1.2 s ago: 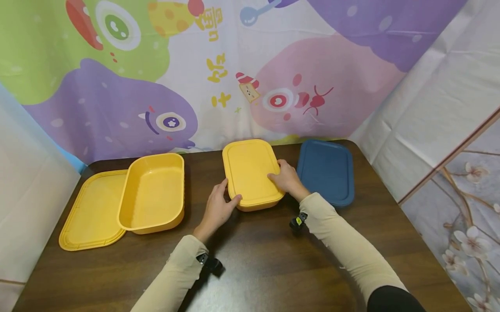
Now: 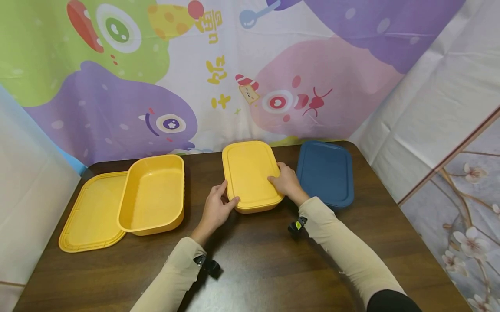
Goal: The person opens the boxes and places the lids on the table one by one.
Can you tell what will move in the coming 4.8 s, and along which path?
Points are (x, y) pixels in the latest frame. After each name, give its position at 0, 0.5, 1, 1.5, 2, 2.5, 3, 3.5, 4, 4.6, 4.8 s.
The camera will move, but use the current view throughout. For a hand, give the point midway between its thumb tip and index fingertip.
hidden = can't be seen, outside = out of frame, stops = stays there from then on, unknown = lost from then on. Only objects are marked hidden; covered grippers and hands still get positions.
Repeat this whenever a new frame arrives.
small yellow lid: (252, 173) (252, 177) (253, 182) stops
left hand: (231, 187) (230, 191) (230, 196) (230, 197) (230, 197) (233, 197) (242, 198) (256, 205) (264, 212) stops
right hand: (269, 168) (270, 172) (271, 176) (272, 178) (273, 182) (276, 189) (274, 195) (274, 202) stops

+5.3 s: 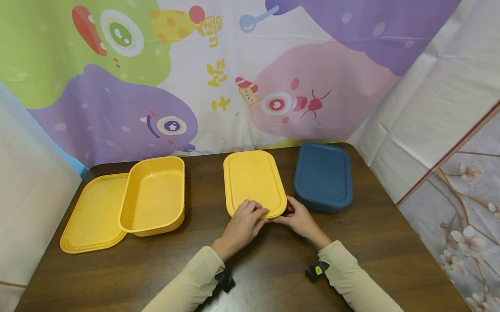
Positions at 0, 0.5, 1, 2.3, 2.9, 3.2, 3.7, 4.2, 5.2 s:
small yellow lid: (254, 184) (254, 183) (255, 181) (249, 174) (246, 169) (242, 166) (236, 163) (227, 161) (213, 171)
left hand: (265, 213) (265, 213) (264, 210) (256, 198) (249, 192) (243, 188) (232, 188) (219, 187) (204, 191)

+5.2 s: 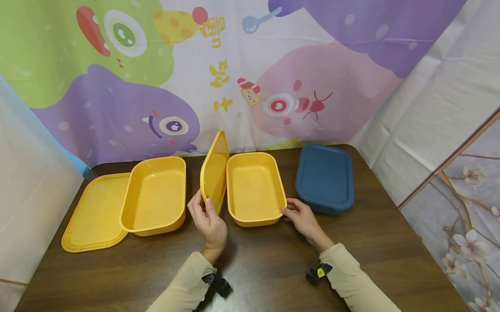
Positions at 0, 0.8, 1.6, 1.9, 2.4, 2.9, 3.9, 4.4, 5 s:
small yellow lid: (214, 172) (213, 176) (214, 179) (215, 180) (212, 181) (211, 184) (212, 187) (214, 191) (213, 192)
small yellow box: (255, 189) (256, 189) (259, 186) (259, 187) (259, 186) (259, 186) (264, 186) stops
left hand: (205, 191) (208, 192) (211, 199) (212, 202) (209, 206) (209, 209) (209, 214) (212, 218) (211, 222)
right hand: (278, 202) (278, 201) (282, 198) (282, 199) (282, 199) (281, 199) (286, 199) stops

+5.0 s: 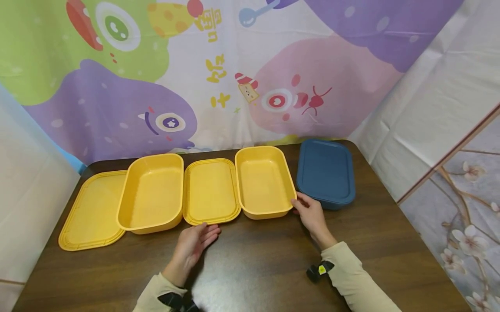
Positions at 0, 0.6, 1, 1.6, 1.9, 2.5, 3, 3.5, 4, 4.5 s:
left hand: (209, 220) (211, 223) (215, 220) (230, 202) (236, 198) (237, 193) (238, 187) (246, 179) (264, 175) (280, 175)
right hand: (288, 193) (287, 195) (287, 196) (287, 196) (287, 198) (289, 192) (294, 172) (298, 159) (308, 154) (314, 154)

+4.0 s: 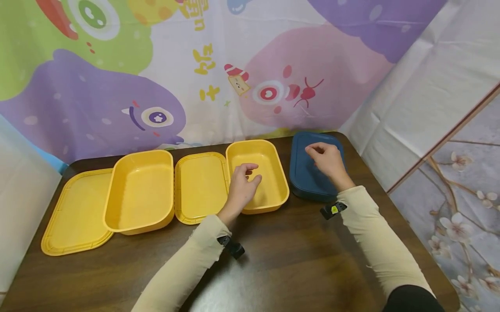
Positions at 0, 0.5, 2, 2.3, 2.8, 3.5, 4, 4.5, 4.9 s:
left hand: (257, 170) (273, 170) (297, 175) (297, 174) (299, 175) (298, 174) (300, 177) (304, 177) (303, 181)
right hand: (301, 148) (307, 147) (332, 157) (335, 159) (338, 166) (336, 173) stops

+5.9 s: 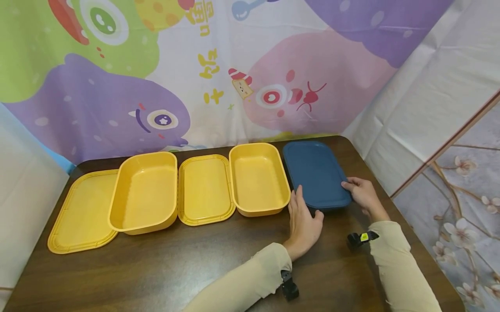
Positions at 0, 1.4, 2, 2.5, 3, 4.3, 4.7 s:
left hand: (304, 195) (294, 205) unknown
right hand: (336, 179) (335, 180) (334, 180) (332, 180) (327, 183) (308, 204) (307, 205)

